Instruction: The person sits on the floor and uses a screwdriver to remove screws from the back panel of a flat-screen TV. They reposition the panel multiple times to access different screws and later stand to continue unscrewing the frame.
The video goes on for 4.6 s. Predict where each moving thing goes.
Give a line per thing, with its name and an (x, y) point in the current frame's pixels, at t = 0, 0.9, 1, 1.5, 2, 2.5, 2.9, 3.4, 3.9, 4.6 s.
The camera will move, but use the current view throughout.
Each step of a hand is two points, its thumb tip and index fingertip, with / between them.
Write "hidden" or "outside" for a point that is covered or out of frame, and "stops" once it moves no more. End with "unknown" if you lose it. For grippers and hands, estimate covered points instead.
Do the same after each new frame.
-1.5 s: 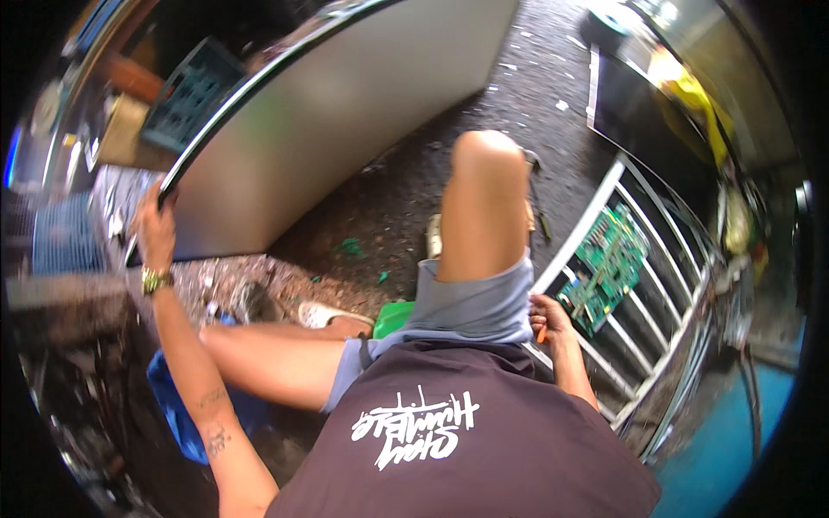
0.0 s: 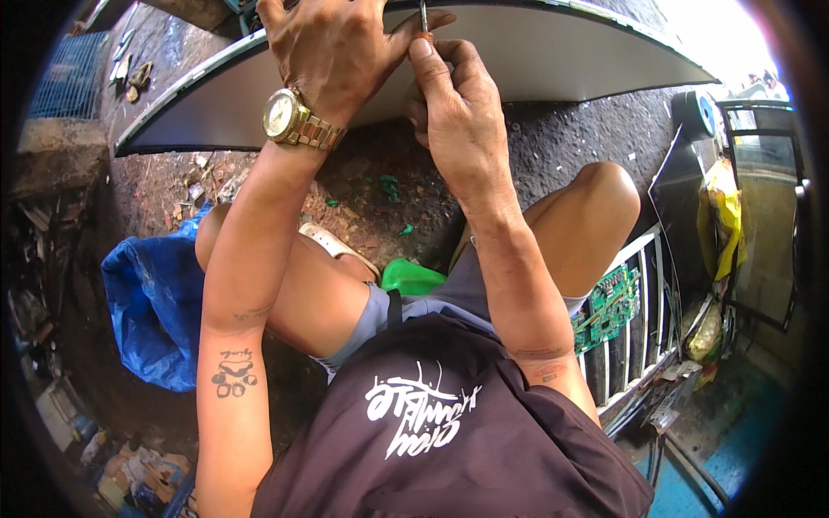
flat-screen TV panel: (402, 75) (487, 70) (495, 58) (501, 48) (397, 49) (420, 48) (437, 52) (454, 57) (484, 53) (501, 58)
small orange-handled screwdriver: (425, 36) (430, 17) (430, 7) outside (431, 2) (533, 12) outside outside (593, 23) hidden
left hand: (446, 17)/(382, 1) (396, 8)/outside outside outside outside (393, 6)/outside (393, 3)/outside (381, 4)/outside outside (492, 3)/outside
right hand: (419, 45)/(411, 64) (422, 23)/(447, 0) (415, 16)/outside (420, 13)/outside (428, 10)/outside (476, 22)/outside (463, 16)/outside outside (583, 28)/(585, 14) (593, 27)/(573, 22)

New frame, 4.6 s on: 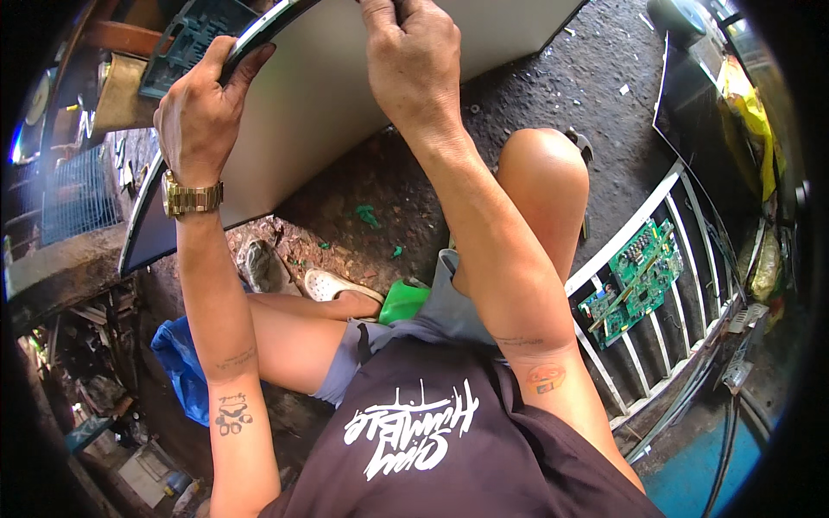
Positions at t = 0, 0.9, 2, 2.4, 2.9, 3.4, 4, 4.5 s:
flat-screen TV panel: (330, 84) (316, 90) (310, 98) (353, 53) (315, 96) (304, 95) (254, 149) (294, 101)
small orange-handled screwdriver: hidden outside outside (211, 218) (338, 47) (332, 78) (350, 14) hidden
left hand: (270, 53)/(239, 52) (274, 54)/(238, 54) (283, 63)/(246, 63) (275, 43)/(239, 52) (284, 56)/(255, 42) (253, 25)/(255, 25) (99, 287)/(111, 264) (126, 240)/(126, 228)
right hand: outside outside outside (212, 214)/(203, 192) (316, 38)/outside (300, 67)/(298, 15) (311, 25)/outside (308, 19)/outside

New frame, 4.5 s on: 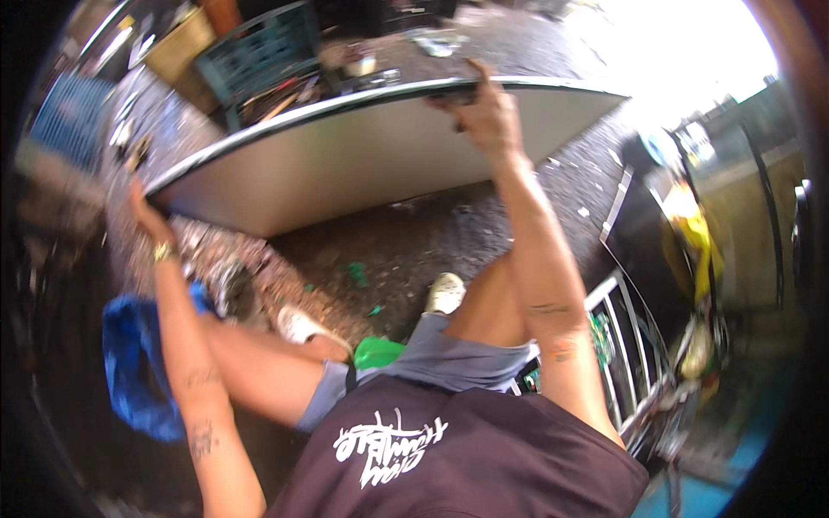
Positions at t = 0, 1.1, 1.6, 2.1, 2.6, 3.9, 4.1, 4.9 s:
flat-screen TV panel: (376, 153) (363, 146) (389, 155) (416, 144) (391, 162) (391, 165) (390, 161) (389, 154)
left hand: (133, 188)/(135, 177) (177, 218)/(192, 209) (302, 203)/(270, 155) (328, 194)/(279, 192) (327, 206)/(293, 204) (319, 214)/(299, 198) (321, 214)/(300, 193) (314, 204)/(296, 195)
right hand: (429, 103)/(468, 67) (452, 47)/(466, 26) (491, 71)/(522, 45) (343, 230)/(345, 215) (334, 238)/(344, 224) (341, 234)/(336, 218) (347, 224)/(351, 198) (345, 213)/(357, 186)

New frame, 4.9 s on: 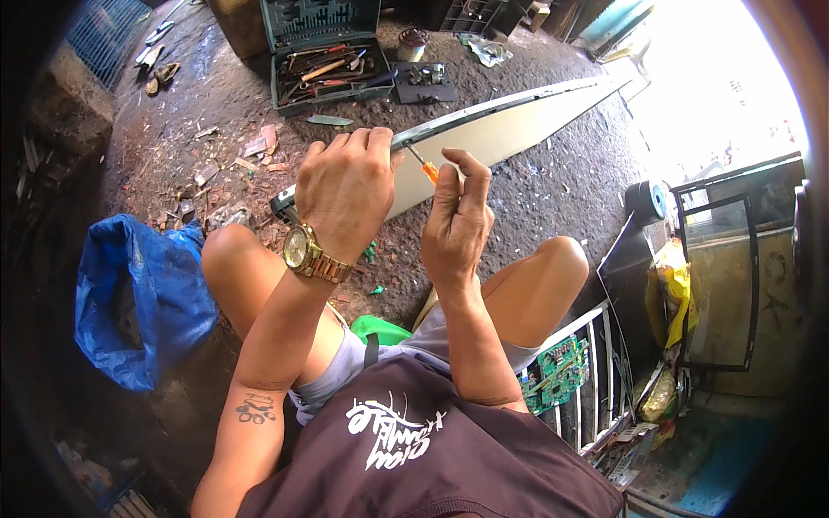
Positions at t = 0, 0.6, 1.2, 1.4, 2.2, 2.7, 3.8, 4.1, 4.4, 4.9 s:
flat-screen TV panel: (486, 133) (484, 132) (479, 136) (463, 144) (421, 157) (419, 158) (472, 144) (476, 140) (476, 137) (438, 144)
small orange-handled screwdriver: (429, 168) (434, 170) (445, 167) (516, 160) (327, 191) (328, 187) (323, 197) (324, 189) (330, 196) (344, 187)
left hand: (396, 157)/(379, 143) (403, 158)/(381, 145) (409, 163)/(382, 146) (405, 173)/(385, 139) (322, 170)/(313, 156) (322, 168)/(316, 157) (303, 171)/(302, 157) (305, 172)/(302, 161) (310, 174)/(306, 164) (325, 174)/(318, 162)
right hand: (434, 173)/(454, 150) (435, 175)/(462, 148) (456, 177)/(469, 150) (478, 170)/(487, 142) (328, 208)/(328, 179) (326, 199)/(327, 177) (315, 206)/(334, 173) (323, 201)/(341, 171) (330, 199)/(347, 167) (339, 199)/(351, 170)

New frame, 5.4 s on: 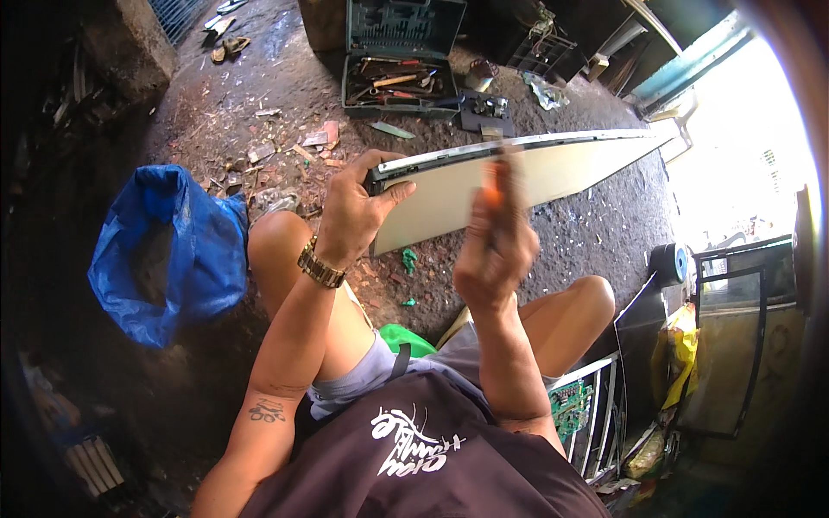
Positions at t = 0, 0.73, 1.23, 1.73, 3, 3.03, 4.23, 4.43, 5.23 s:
flat-screen TV panel: (531, 172) (534, 175) (512, 182) (508, 184) (519, 182) (516, 179) (576, 78) (651, 59) (696, 56)
small orange-handled screwdriver: (494, 189) (475, 169) (424, 204) (426, 205) (429, 201) (430, 201) (712, 159) (710, 271) (724, 310)
left hand: (413, 186)/(404, 165) (399, 182)/(390, 154) (399, 178)/(390, 174) (402, 177)/(393, 173) (386, 181)/(385, 175) (390, 181)/(387, 176) outside outside (679, 10)/outside
right hand: (464, 192)/(484, 142) (459, 193)/(452, 167) (419, 214)/(428, 187) (422, 211)/(429, 187) (412, 216)/(442, 188) (415, 213)/(446, 188) (706, 159)/(706, 148) (708, 276)/(706, 274) (724, 307)/(720, 306)

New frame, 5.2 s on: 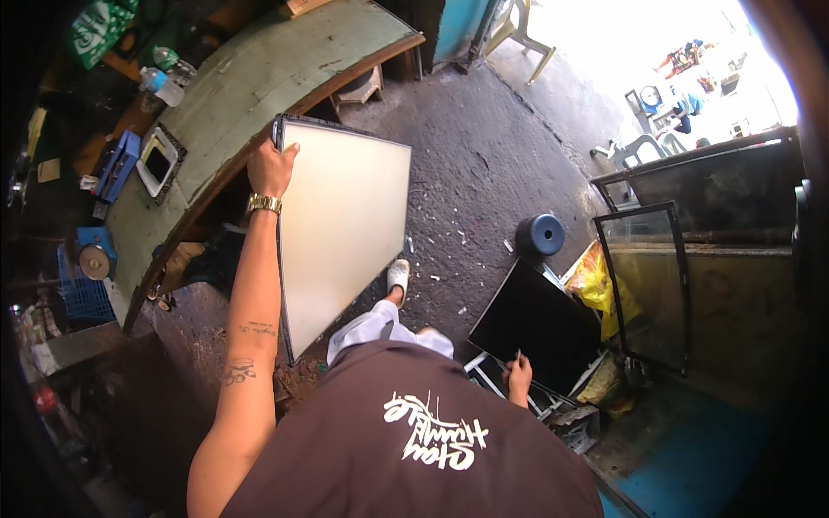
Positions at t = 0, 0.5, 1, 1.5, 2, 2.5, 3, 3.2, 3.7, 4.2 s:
flat-screen TV panel: (339, 220) (404, 155) (461, 127) (445, 133) (444, 63) (438, 61) (420, 61) (417, 62) (431, 38) (446, 17)
small orange-handled screwdriver: (518, 359) (503, 164) hidden hidden hidden hidden hidden hidden (598, 169) (529, 61)
left hand: (298, 148)/(280, 152) (396, 87)/(381, 89) (452, 128)/(416, 99) (425, 162)/(413, 160) (417, 63)/(400, 67) (395, 41)/(384, 35) (376, 29)/(354, 19) (370, 25)/(348, 16) (392, 19)/(376, 10) outside
right hand: (514, 360)/(516, 353) (498, 164)/(495, 159) (594, 178)/(591, 177) (573, 150)/(570, 151) (587, 174)/(584, 179) (609, 125)/(606, 128) (598, 130)/(596, 134) (590, 128)/(589, 133) (593, 170)/(591, 171) (531, 59)/(527, 64)

